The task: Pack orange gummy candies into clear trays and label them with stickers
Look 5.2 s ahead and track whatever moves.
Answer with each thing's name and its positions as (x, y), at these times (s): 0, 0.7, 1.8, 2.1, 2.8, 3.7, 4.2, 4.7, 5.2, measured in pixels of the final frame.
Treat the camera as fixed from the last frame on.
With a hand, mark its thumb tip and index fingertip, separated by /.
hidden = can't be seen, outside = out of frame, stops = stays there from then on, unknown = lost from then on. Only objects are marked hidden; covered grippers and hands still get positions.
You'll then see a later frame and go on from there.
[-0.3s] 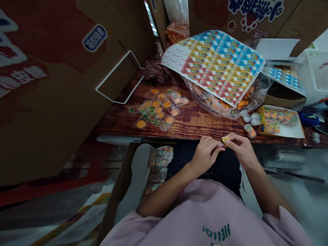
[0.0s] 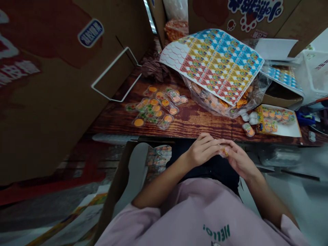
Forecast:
clear tray of orange gummy candy: (224, 151) (223, 152) (216, 151) (250, 133) (250, 130) stops
yellow sticker label: (225, 152) (228, 145) (219, 152) hidden hidden hidden hidden hidden hidden
clear tray of orange gummy candy: (166, 122) (166, 122) (166, 122) (166, 122) (181, 125) (198, 126) stops
left hand: (221, 150)/(222, 149) (222, 148)/(222, 142) (217, 151)/(215, 152) (187, 138)/(184, 136) (180, 135)/(179, 133) (198, 132)/(196, 127) stops
right hand: (224, 149)/(222, 143) (235, 142)/(231, 144) (220, 157)/(219, 152) (245, 140)/(246, 134) (248, 131)/(253, 132) unknown

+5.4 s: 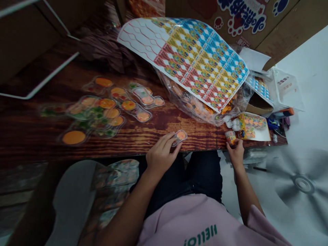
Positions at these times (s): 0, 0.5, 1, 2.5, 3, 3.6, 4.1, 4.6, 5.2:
colorful sticker sheet: (191, 61) (191, 61) (199, 71) (159, 181) (167, 169) (187, 166) (191, 166) (194, 171) (195, 175)
right hand: (228, 143)/(234, 141) (233, 139)/(242, 136) (222, 49)/(231, 52) (200, 199)/(195, 199) (224, 207)/(221, 204) (225, 187)/(226, 186) (228, 180)/(230, 186) (229, 185)/(229, 195) (229, 185)/(233, 195)

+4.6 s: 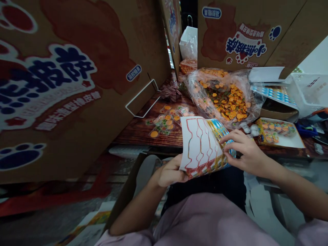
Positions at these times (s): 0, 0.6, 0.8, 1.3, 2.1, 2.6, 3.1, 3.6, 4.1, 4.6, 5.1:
colorful sticker sheet: (206, 147) (206, 147) (205, 146) (210, 147) (208, 150) (209, 100) (210, 61) (205, 81) stops
yellow sticker label: hidden hidden hidden hidden (233, 141) (276, 128) (264, 160) (251, 147) (227, 152) (222, 155) (221, 146)
left hand: (187, 182)/(191, 174) (188, 182)/(196, 173) (187, 181)/(196, 171) (185, 179)/(192, 171) (176, 169)/(183, 163) unknown
right hand: (225, 152)/(225, 157) (227, 153)/(228, 158) (228, 154)/(230, 156) (237, 146)/(239, 148) (239, 141)/(236, 144) (287, 139)/(286, 139) (271, 164)/(269, 165) (257, 156)/(256, 154) (229, 170)/(232, 165) (224, 156)/(223, 160) (221, 146)/(221, 146)

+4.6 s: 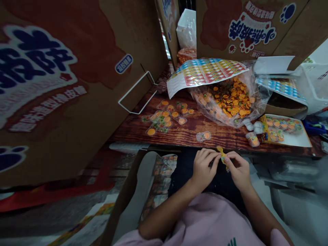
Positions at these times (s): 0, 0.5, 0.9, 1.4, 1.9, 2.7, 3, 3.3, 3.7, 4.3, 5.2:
clear tray of orange gummy candy: (204, 136) (203, 135) (214, 141) (216, 144) (216, 145) (223, 156) (219, 160) (221, 164) (223, 164) (216, 164) (217, 160)
yellow sticker label: (223, 157) (222, 146) (213, 141) (214, 145) (212, 146) (221, 154) (220, 158) (222, 165) (225, 159) (221, 161) (220, 161)
left hand: (219, 156)/(220, 156) (203, 138)/(203, 134) (212, 145)/(213, 139) (216, 150)/(216, 144) (213, 149)/(212, 147) (218, 155)/(218, 155) (215, 162)/(217, 161) (216, 166)/(211, 155) unknown
right hand: (226, 158)/(225, 162) (222, 146)/(222, 146) (217, 146)/(220, 137) (217, 148)/(219, 138) (216, 150)/(224, 143) (219, 148)/(222, 153) (218, 160)/(220, 158) (221, 167)/(219, 163) (220, 168)/(221, 153) (219, 169)/(218, 169) (224, 162)/(222, 161)

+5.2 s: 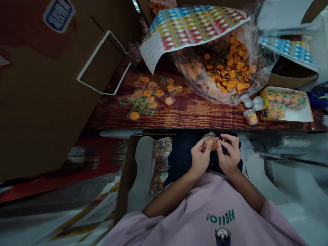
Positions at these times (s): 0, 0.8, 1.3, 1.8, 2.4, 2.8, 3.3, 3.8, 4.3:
clear tray of orange gummy candy: (211, 141) (210, 146) (207, 150) (208, 144) (214, 138) (253, 114) (251, 115) (250, 116) hidden
yellow sticker label: (214, 142) (209, 147) (207, 151) (208, 146) hidden hidden hidden hidden hidden
left hand: (214, 141)/(214, 138) (204, 140)/(212, 131) (199, 146)/(210, 135) (198, 140)/(211, 131) (216, 138)/(212, 134) (157, 116)/(145, 112) (149, 116)/(136, 112) (149, 120)/(136, 114) unknown
right hand: (219, 143)/(217, 142) (213, 155)/(208, 152) (215, 160)/(206, 157) (216, 176)/(206, 165) (218, 140)/(213, 140) (254, 116)/(253, 119) (247, 119)/(250, 118) (247, 121)/(251, 118) (246, 120)/(255, 123)

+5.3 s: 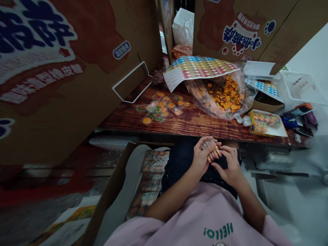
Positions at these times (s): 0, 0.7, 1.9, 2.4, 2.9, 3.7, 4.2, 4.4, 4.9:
colorful sticker sheet: (199, 69) (199, 69) (199, 69) (199, 69) (201, 68) (210, 107) (203, 120) (201, 119) (212, 130)
stack of labeled candy trays: (212, 150) (227, 139) (236, 128) (237, 127) (236, 127) hidden hidden hidden hidden
clear tray of orange gummy candy: (148, 119) (148, 119) (193, 123) (203, 126) (206, 128) hidden hidden hidden hidden
left hand: (215, 144)/(212, 139) (184, 133)/(189, 132) (193, 129)/(190, 124) (202, 130)/(202, 125) (204, 132)/(205, 127) (191, 111)/(189, 100) (179, 118)/(168, 105) (175, 114)/(151, 91) (185, 118)/(161, 96)
right hand: (213, 164)/(217, 153) (226, 144)/(229, 139) (235, 135)/(234, 127) (236, 136)/(237, 130) (219, 79)/(218, 71) (244, 124)/(258, 103) (239, 126)/(234, 124) (241, 133)/(235, 136) (239, 131)/(236, 129)

